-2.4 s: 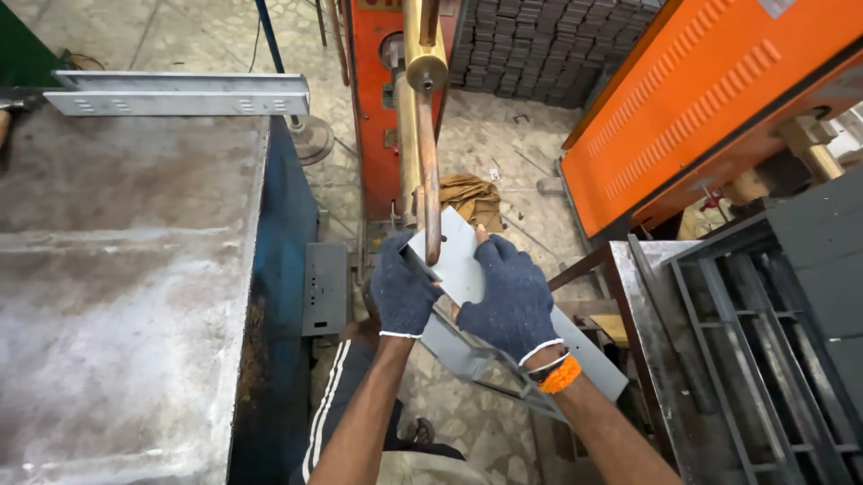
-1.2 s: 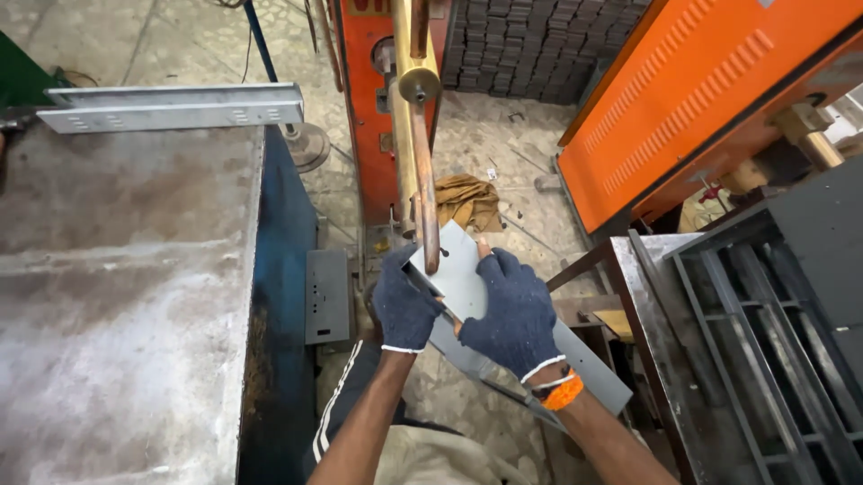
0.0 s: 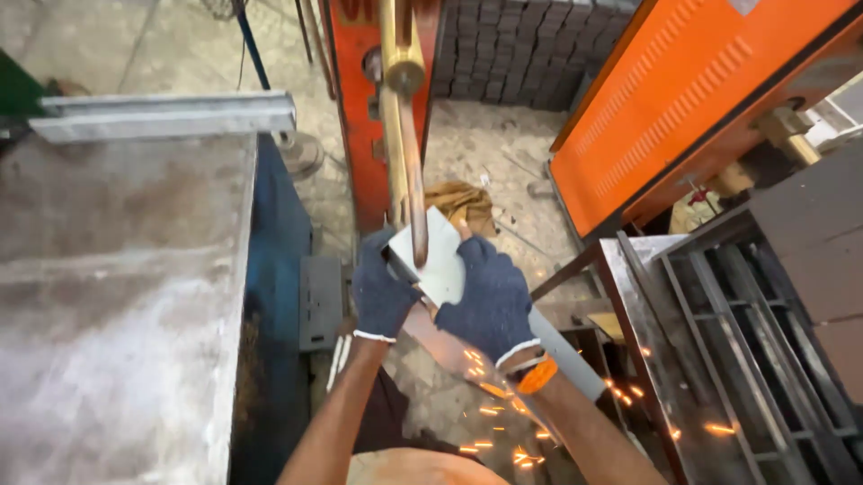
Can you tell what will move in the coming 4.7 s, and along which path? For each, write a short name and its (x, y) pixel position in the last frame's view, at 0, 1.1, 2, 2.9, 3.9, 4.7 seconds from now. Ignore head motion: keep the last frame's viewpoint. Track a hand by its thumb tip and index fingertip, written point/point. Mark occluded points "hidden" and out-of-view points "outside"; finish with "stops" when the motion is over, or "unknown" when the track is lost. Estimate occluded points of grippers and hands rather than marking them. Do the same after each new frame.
gray sheet-metal frame: (483, 321) (504, 297) (451, 358) (477, 465) (491, 416) (358, 383)
small flat metal strip: (401, 265) (426, 286) (414, 294) (388, 348) (383, 287) (448, 319)
left hand: (425, 277)/(390, 237) (448, 294)/(400, 260) (430, 314)/(409, 259) (381, 379)/(376, 370) (368, 305)/(370, 319) (447, 352)/(435, 353)
right hand: (433, 297)/(461, 237) (467, 308)/(466, 221) (439, 345)/(481, 263) (433, 447)/(487, 343) outside/(702, 383) (437, 407)/(441, 392)

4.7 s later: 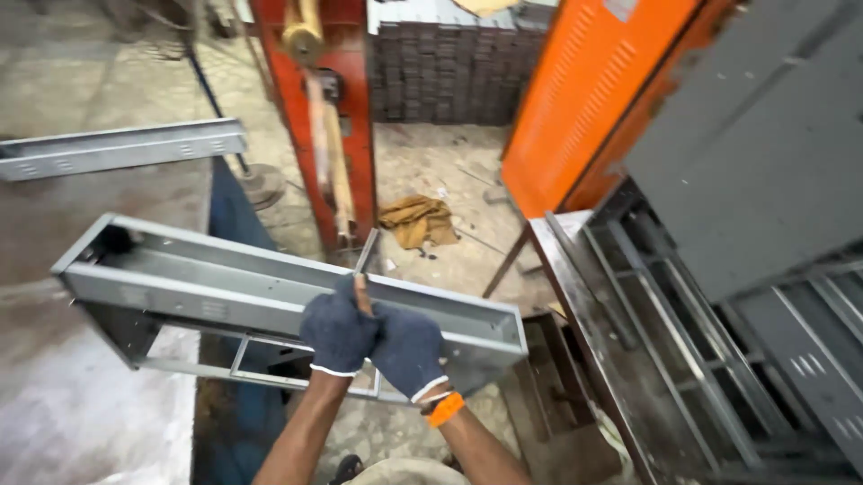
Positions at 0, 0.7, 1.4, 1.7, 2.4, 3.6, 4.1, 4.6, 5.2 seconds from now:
gray sheet-metal frame: (290, 313) (320, 337) (343, 356) (316, 386) (310, 368) (298, 297) (305, 280) (308, 291) (311, 285)
small flat metal strip: (365, 256) (398, 299) (267, 266) (311, 292) (291, 281) (264, 210) (285, 215) (324, 256) (382, 214)
left hand: (366, 283)/(358, 286) (385, 318)/(386, 298) (240, 271)/(234, 292) (292, 299)/(298, 324) (275, 290)/(282, 316) (253, 224)/(266, 226) (286, 229)/(299, 239) (314, 268)/(311, 265) (318, 242)/(303, 214)
right hand: (363, 331)/(366, 319) (368, 359)/(375, 344) (380, 360)/(404, 358) (398, 374)/(404, 349) (371, 323)/(367, 297) (338, 256)/(350, 205) (353, 251)/(374, 236) (328, 253)/(343, 242) (390, 220)/(385, 211)

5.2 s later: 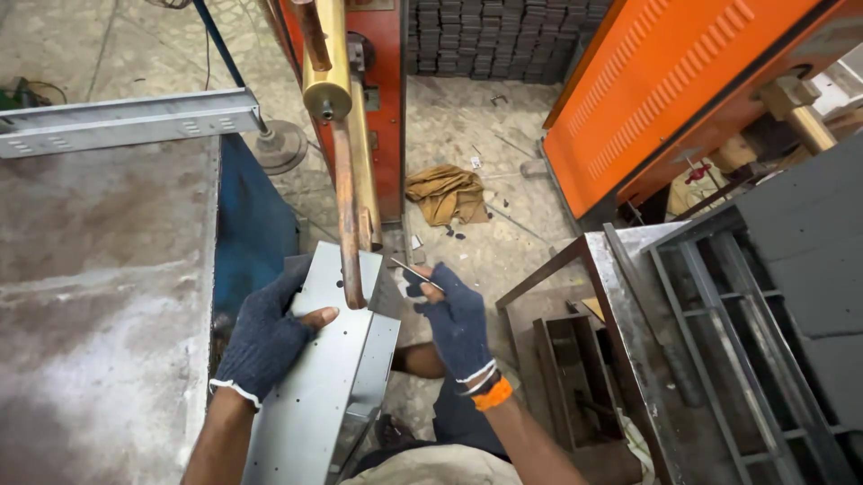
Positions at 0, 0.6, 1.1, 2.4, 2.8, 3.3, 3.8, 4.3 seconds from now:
gray sheet-metal frame: (324, 370) (319, 372) (320, 373) (309, 394) (311, 392) (317, 386) (318, 387) (309, 388)
small flat metal strip: (417, 275) (388, 260) (389, 261) (387, 282) stops
left hand: (333, 313)/(315, 267) (334, 313)/(321, 277) (336, 314)/(327, 275) (311, 317)/(302, 286) (312, 316)/(305, 292) (316, 318)/(304, 297) (316, 317)/(307, 300) (311, 317)/(305, 292)
right hand: (428, 286)/(420, 268) (400, 264)/(390, 244) (379, 254)/(372, 252) (381, 287)/(372, 269) (381, 285)/(373, 268) (381, 286)/(371, 271) (386, 282)/(375, 267) (379, 288)/(374, 271)

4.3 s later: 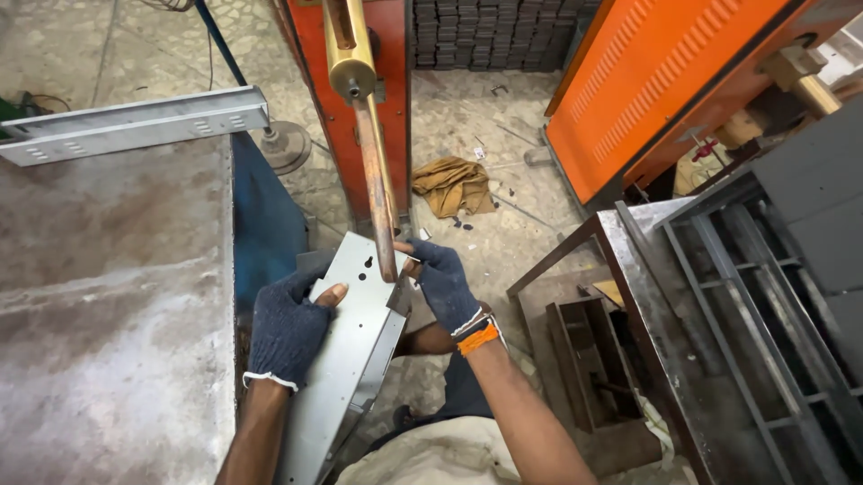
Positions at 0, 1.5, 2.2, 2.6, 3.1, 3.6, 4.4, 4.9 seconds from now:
small flat metal strip: (411, 260) (413, 258) (418, 244) stops
right hand: (401, 263)/(394, 248) (406, 257)/(392, 244) (370, 299)/(400, 242) (374, 283)/(401, 243) (376, 287)/(402, 243) (380, 291)/(402, 241) (403, 258)/(397, 250) (404, 262)/(395, 251)

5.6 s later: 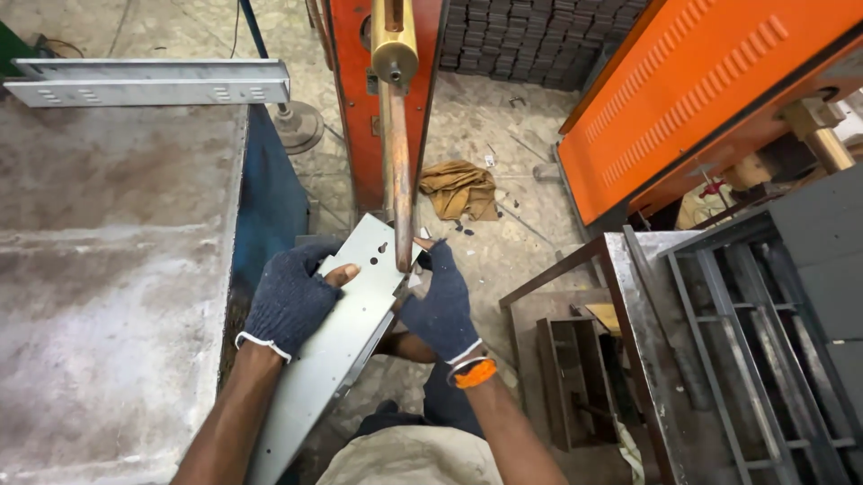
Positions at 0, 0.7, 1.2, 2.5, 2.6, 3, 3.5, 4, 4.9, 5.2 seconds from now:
gray sheet-metal frame: (328, 344) (328, 334) (326, 338) (285, 321) (280, 325) (275, 319) (285, 328) (321, 346) (420, 386) (446, 383)
small flat metal strip: (421, 247) (416, 241) (416, 239) (412, 239) (412, 239) (412, 236) (420, 242) (421, 278) (557, 365) (647, 401)
left hand: (355, 269)/(345, 252) (346, 263)/(340, 246) (348, 254)/(342, 245) (341, 246)/(334, 240) (340, 244)/(331, 238) (340, 245)/(325, 241) (342, 249)/(326, 245) (336, 268)/(329, 277) (434, 334)/(419, 342) (454, 331)/(438, 338)
right hand: (388, 290)/(413, 240) (392, 288)/(416, 235) (433, 301)/(419, 233) (421, 329)/(420, 265) (407, 332)/(411, 266) (398, 331)/(409, 275) (408, 324)/(418, 280) (421, 295)/(429, 292) (566, 385)/(569, 388) (660, 418)/(650, 425)

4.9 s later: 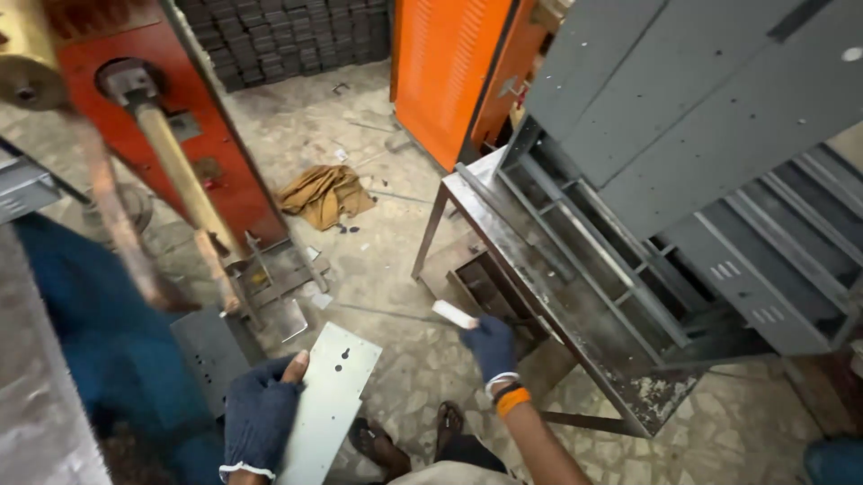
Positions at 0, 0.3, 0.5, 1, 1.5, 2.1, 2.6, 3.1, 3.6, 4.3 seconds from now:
gray sheet-metal frame: (317, 411) (344, 392) (350, 381) (356, 380) (364, 377) (368, 380) (382, 360) (380, 359) (355, 378) (348, 373)
small flat metal strip: (454, 314) (547, 299) (548, 299) hidden hidden hidden (557, 307) stops
long flat hand file: (510, 222) (510, 222) (510, 222) (502, 207) (499, 209) (497, 210) (489, 242) (408, 258) (393, 245) (384, 250)
left hand: (304, 358)/(300, 371) (325, 344)/(320, 357) (324, 338)/(318, 349) (329, 331)/(323, 354) (335, 325)/(328, 344) (347, 317)/(342, 335) (355, 295)/(347, 286) (346, 287)/(339, 269) (325, 283)/(323, 280) (316, 274)/(318, 269)
right hand: (464, 327)/(468, 329) (558, 307)/(553, 317) (561, 296)/(571, 306) (537, 261)/(548, 244) (536, 264)/(541, 248) (527, 270)/(521, 257) (471, 328)/(470, 302) (438, 357)/(439, 306) (466, 322)/(442, 269) (449, 338)/(428, 286)

